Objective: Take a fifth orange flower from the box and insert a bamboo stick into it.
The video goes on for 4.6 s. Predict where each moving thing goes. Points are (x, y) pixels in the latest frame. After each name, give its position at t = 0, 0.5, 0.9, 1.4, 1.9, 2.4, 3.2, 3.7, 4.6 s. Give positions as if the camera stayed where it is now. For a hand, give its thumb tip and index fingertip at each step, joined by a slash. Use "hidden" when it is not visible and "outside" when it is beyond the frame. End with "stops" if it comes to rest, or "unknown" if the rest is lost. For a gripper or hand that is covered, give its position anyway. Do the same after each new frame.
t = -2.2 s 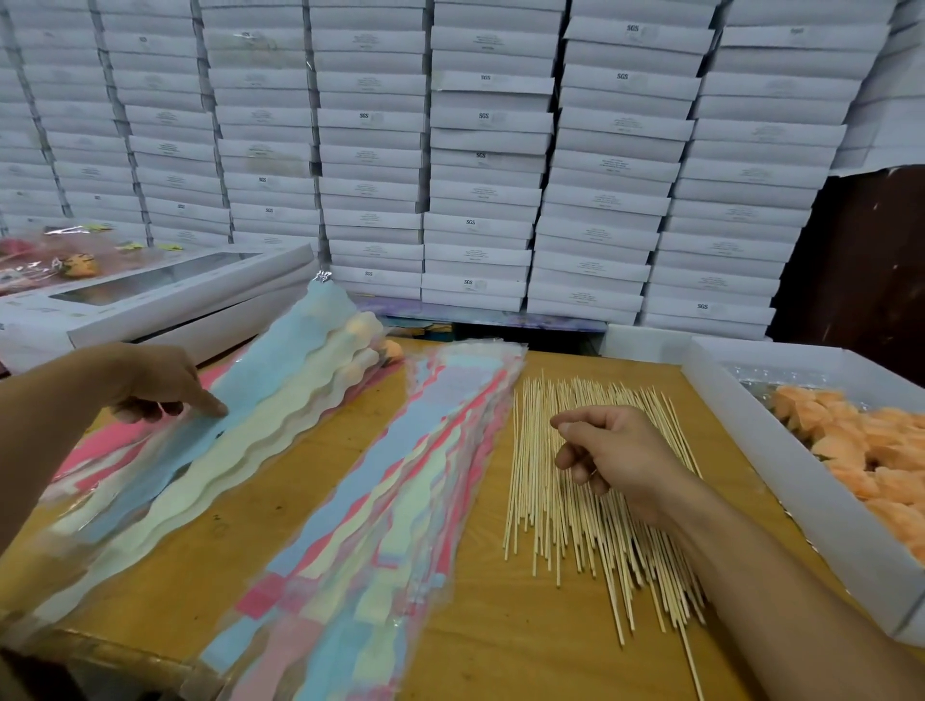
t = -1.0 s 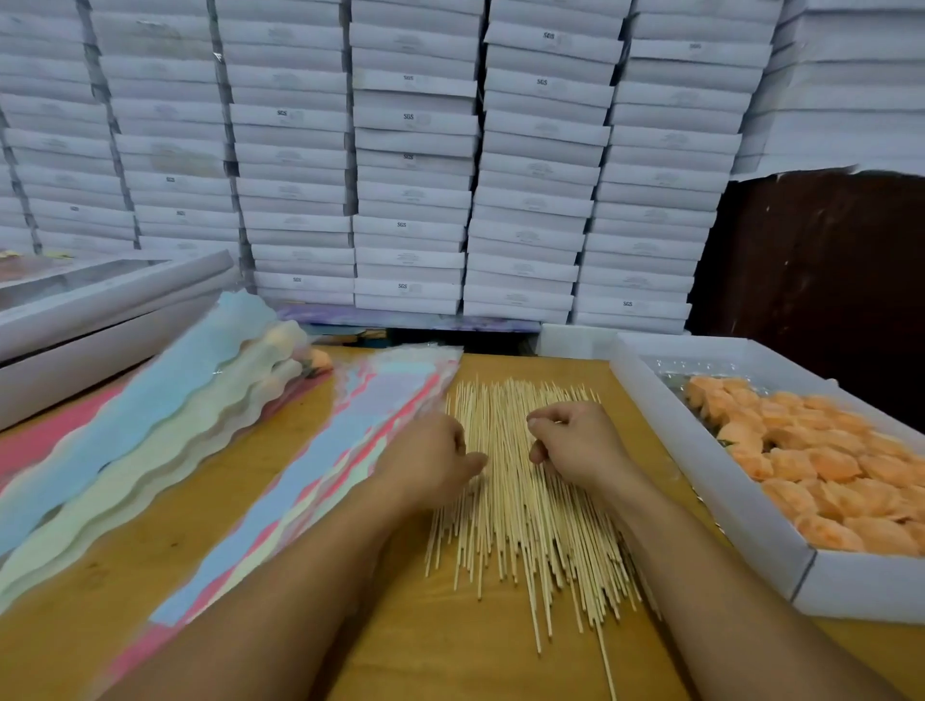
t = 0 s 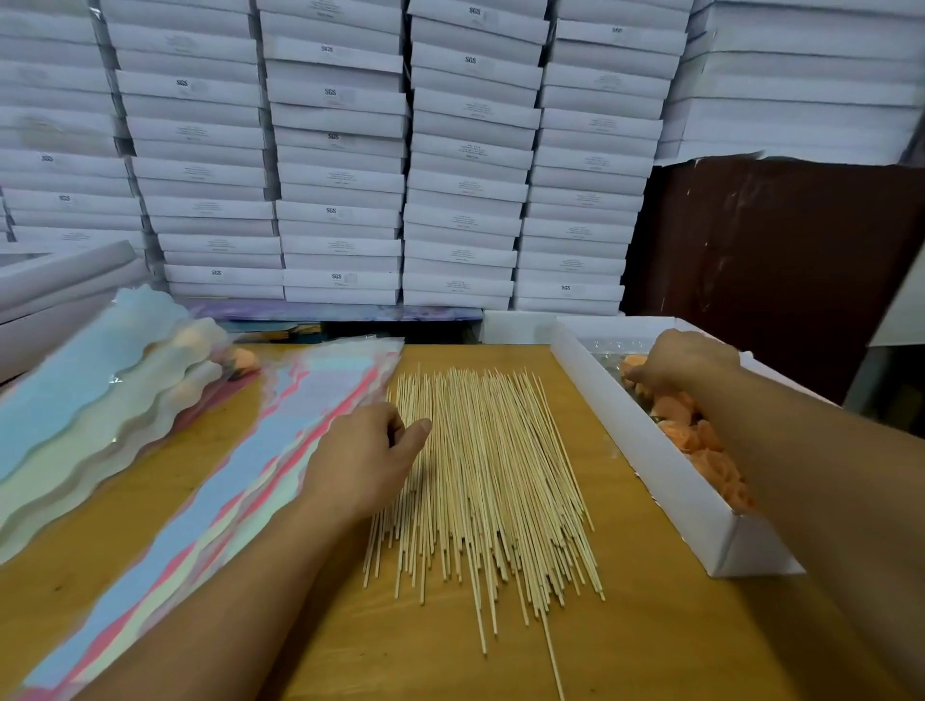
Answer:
orange artificial flower: (634, 367) (631, 369) (634, 371) (617, 318) (452, 424) (408, 405) (395, 404) (373, 382) (372, 371)
bamboo stick: hidden hidden hidden hidden hidden hidden hidden (483, 558) (461, 550)
left hand: (424, 413)/(399, 447) (425, 424)/(399, 453) (425, 426)/(398, 455) (416, 442)/(397, 449) (463, 446)/(445, 381) (416, 410)/(404, 387) (407, 403)/(392, 388) (377, 377)/(378, 377) (375, 355)/(389, 375)
right hand: (627, 372)/(659, 370) (649, 393)/(651, 379) (648, 384)/(660, 378) (619, 299)/(624, 295) (461, 427)/(460, 403) (471, 406)/(476, 428) (458, 409)/(462, 426) (433, 435)/(436, 456) (404, 433)/(384, 459)

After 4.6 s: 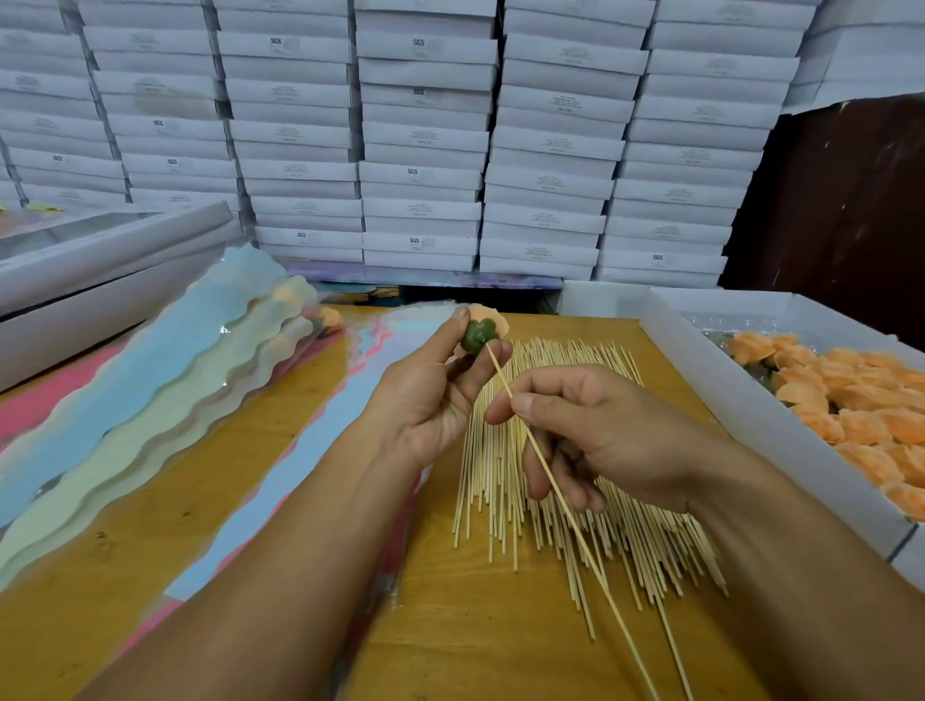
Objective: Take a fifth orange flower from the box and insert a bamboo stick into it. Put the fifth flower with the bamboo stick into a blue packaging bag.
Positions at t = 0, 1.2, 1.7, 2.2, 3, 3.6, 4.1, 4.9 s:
orange artificial flower: (483, 327) (480, 331) (481, 332) (482, 331) (480, 343) (503, 349) (534, 351) (537, 344)
bamboo stick: (574, 523) (571, 526) (573, 529) (578, 530) (579, 544) (594, 534) (592, 540) (588, 529)
left hand: (475, 314)/(489, 336) (476, 315)/(486, 338) (477, 315)/(487, 340) (476, 316)/(486, 327) (490, 334)/(477, 333) (470, 343)/(459, 351) (490, 407)/(491, 396) (374, 363)/(357, 361)
right hand: (512, 396)/(489, 421) (509, 398)/(486, 424) (510, 399)/(484, 424) (512, 401)/(487, 426) (510, 415)/(498, 444) (529, 406)/(510, 427) (547, 404)/(529, 424) (552, 398)/(531, 417)

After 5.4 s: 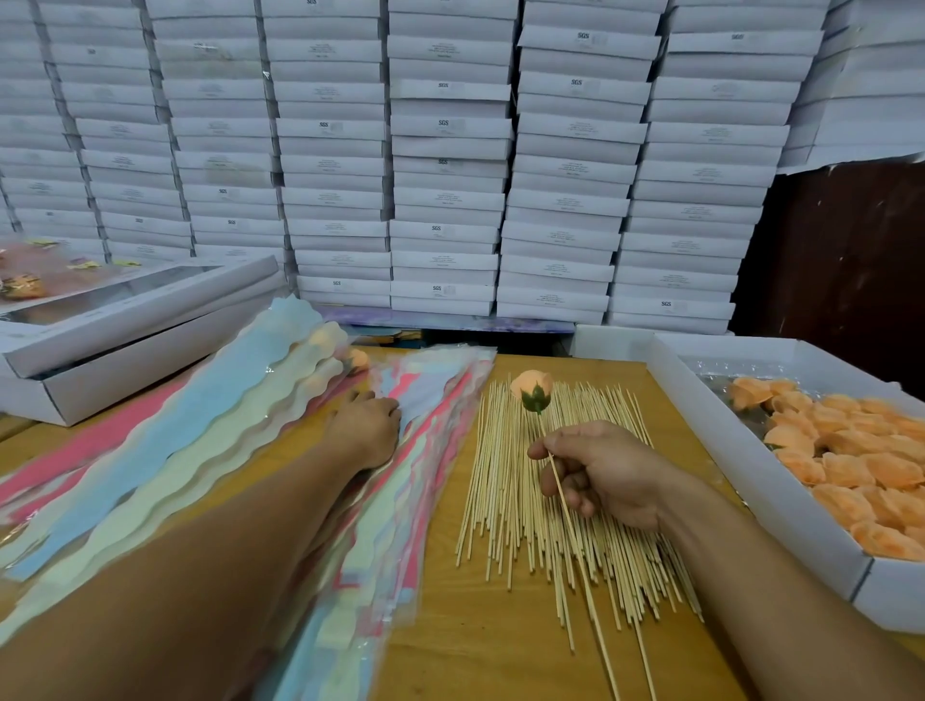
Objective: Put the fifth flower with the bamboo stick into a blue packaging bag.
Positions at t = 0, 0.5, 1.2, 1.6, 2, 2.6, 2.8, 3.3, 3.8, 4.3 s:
orange artificial flower: (532, 390) (535, 387) (545, 374) (539, 373) (526, 377) (629, 330) (682, 304) (693, 303) (663, 285) (693, 291)
bamboo stick: (580, 561) (582, 561) (562, 557) (537, 553) (562, 551) (575, 437) (580, 370) (574, 370) (566, 365) (571, 359)
blue wavy packaging bag: (412, 405) (348, 468) (445, 573) (489, 559) (458, 541) (435, 549) (425, 545) (426, 546) (431, 549) (429, 556)
left hand: (390, 402)/(390, 416) (391, 416)/(379, 381) (465, 485)/(487, 475) (494, 421)/(502, 466) (469, 435)/(482, 446) (485, 482)/(489, 467) (489, 486)/(491, 464) (493, 485)/(489, 469) stops
right hand: (545, 440)/(529, 457) (548, 439)/(532, 455) (548, 429)/(532, 443) (535, 430)/(520, 445) (534, 432)/(518, 445) (605, 355)/(597, 354) (629, 329)/(624, 327) (637, 329)/(628, 325) (611, 323)/(606, 320) (637, 321)/(631, 316)

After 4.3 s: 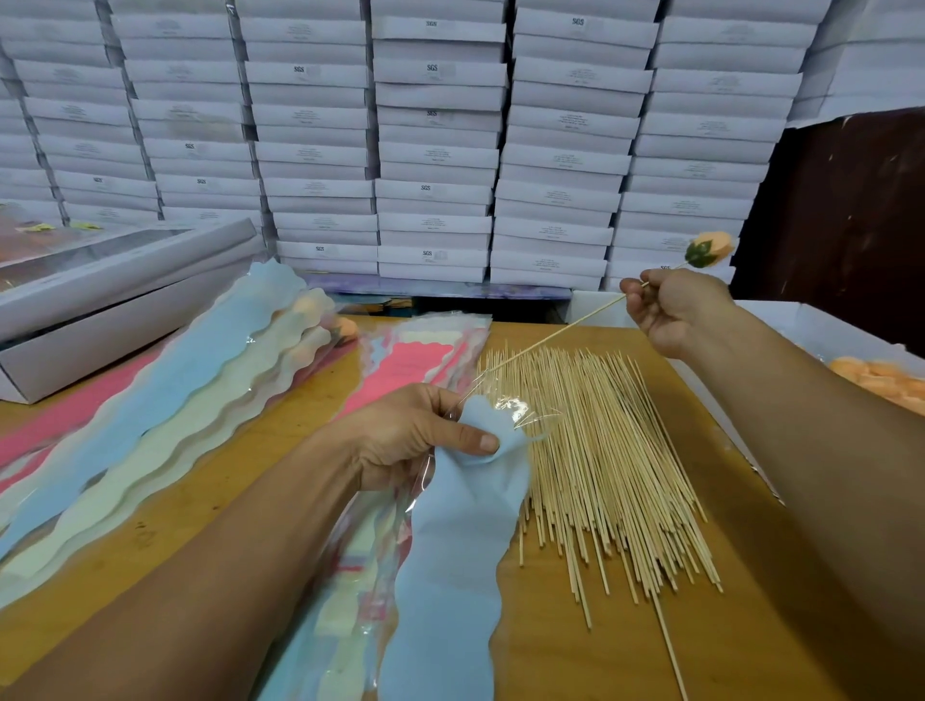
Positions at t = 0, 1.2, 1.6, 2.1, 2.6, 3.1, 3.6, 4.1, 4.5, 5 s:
orange artificial flower: (708, 249) (723, 250) (710, 254) (674, 244) (722, 254) (721, 252) (712, 252) (712, 251) (700, 250) (681, 248)
blue wavy packaging bag: (454, 549) (440, 544) (442, 544) (452, 542) (457, 540) (462, 545) (474, 554) (481, 555) (455, 557) (473, 567)
left hand: (498, 462)/(499, 446) (480, 355)/(487, 407) (474, 362)/(484, 393) (477, 359)/(487, 408) (480, 379)/(495, 400) (488, 384)/(493, 360) (494, 386)/(489, 377) (491, 422)/(492, 370) (501, 424)/(499, 373) (503, 435)/(484, 400)
right hand: (646, 282)/(641, 277) (658, 282)/(653, 275) (644, 288)/(638, 279) (616, 282)/(608, 279) (655, 282)/(649, 277) (654, 283)/(647, 276) (648, 284)/(642, 279) (646, 286)/(639, 278) (640, 284)/(634, 279) (627, 286)/(619, 284)

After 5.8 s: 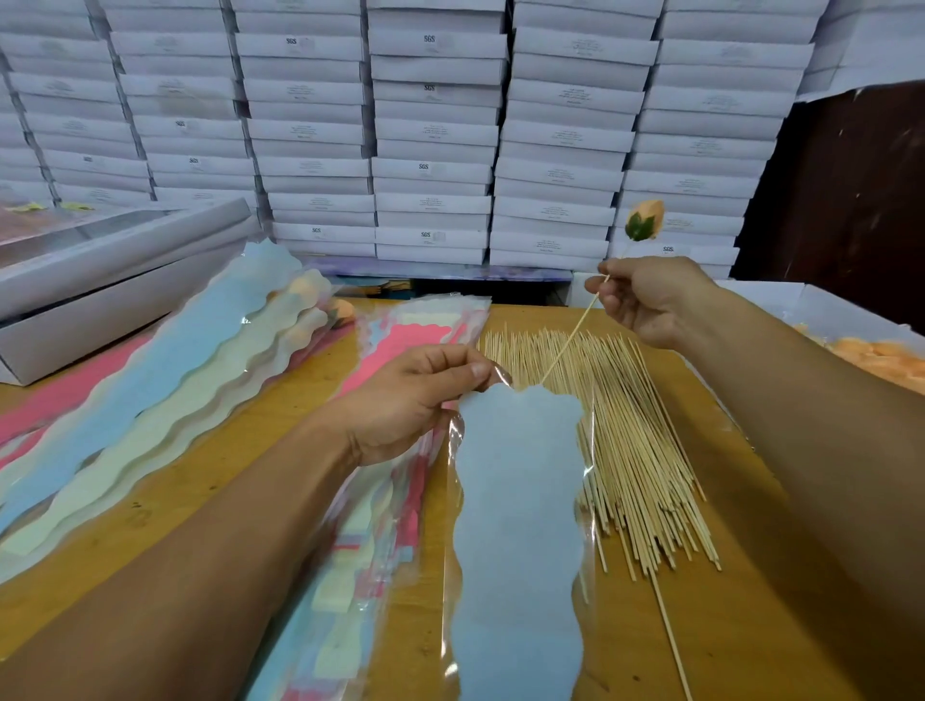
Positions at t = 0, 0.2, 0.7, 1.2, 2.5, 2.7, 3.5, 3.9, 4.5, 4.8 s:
orange artificial flower: (645, 220) (608, 228) (517, 276) (502, 304) (521, 312) (522, 327) (534, 365) (541, 384) (559, 368) hidden
bamboo stick: (575, 330) (554, 341) (508, 360) (501, 359) hidden hidden hidden hidden hidden hidden
blue wavy packaging bag: (519, 535) (513, 532) (457, 527) (458, 524) (464, 515) (432, 517) (403, 516) (422, 501) (441, 491) (434, 489)
left hand: (490, 368)/(501, 389) (479, 361)/(489, 379) (474, 344)/(486, 359) (469, 346)/(481, 361) (484, 335)/(493, 343) (481, 331)/(498, 344) (466, 331)/(473, 348) (510, 365)/(523, 410) (509, 441)/(524, 434) (504, 426)/(519, 400)
right hand: (601, 269)/(597, 274) (571, 281)/(567, 287) (499, 340)/(494, 348) (492, 342)/(485, 363) (518, 310)/(507, 371) (512, 326)/(494, 337) (475, 349)/(473, 381) (527, 345)/(525, 351) (551, 326)/(537, 333) (542, 325)/(526, 325)

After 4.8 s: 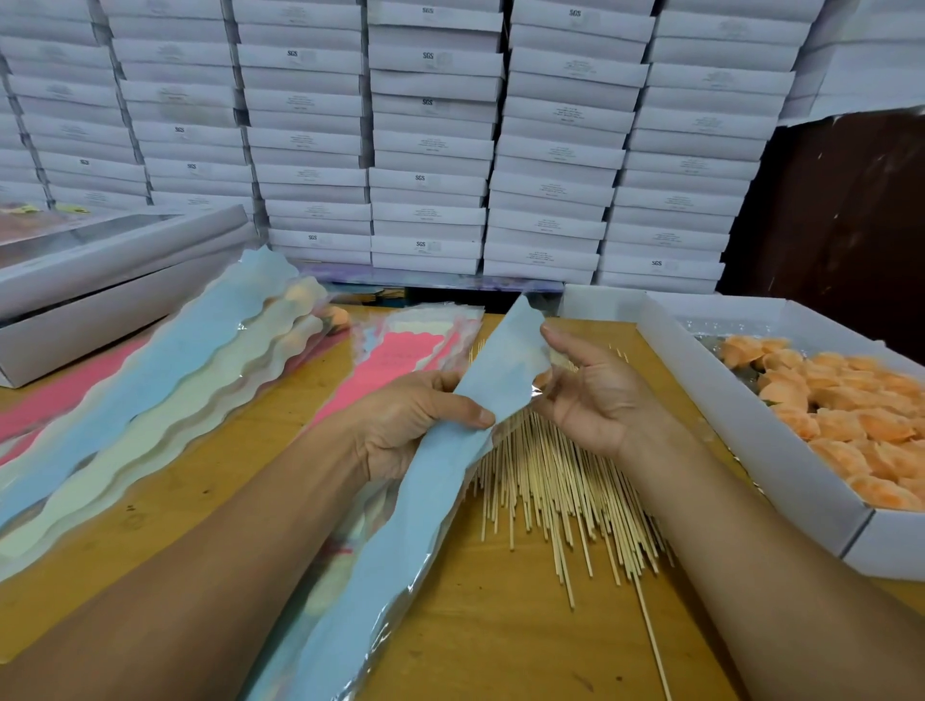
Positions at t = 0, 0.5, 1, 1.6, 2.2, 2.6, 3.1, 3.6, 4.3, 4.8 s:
blue wavy packaging bag: (426, 494) (429, 485) (420, 477) (418, 471) (449, 432) (439, 415) (396, 323) (368, 298) (173, 381) (144, 404)
left hand: (495, 434)/(510, 408) (469, 392)/(468, 383) (449, 375)/(440, 364) (439, 353)/(427, 355) (460, 374)/(465, 374) (451, 385)/(466, 366) (398, 313)/(392, 302) (374, 292)/(368, 295) (219, 363)/(212, 338) (159, 413)/(140, 398)
right hand: (533, 336)/(518, 336) (475, 383)/(466, 400) (429, 458)/(427, 491) (404, 525)/(398, 528) (428, 461)/(426, 469) (419, 447)/(418, 461) (453, 521)/(403, 485) (458, 539)/(404, 501) (455, 500)/(420, 470) (467, 424)/(459, 428)

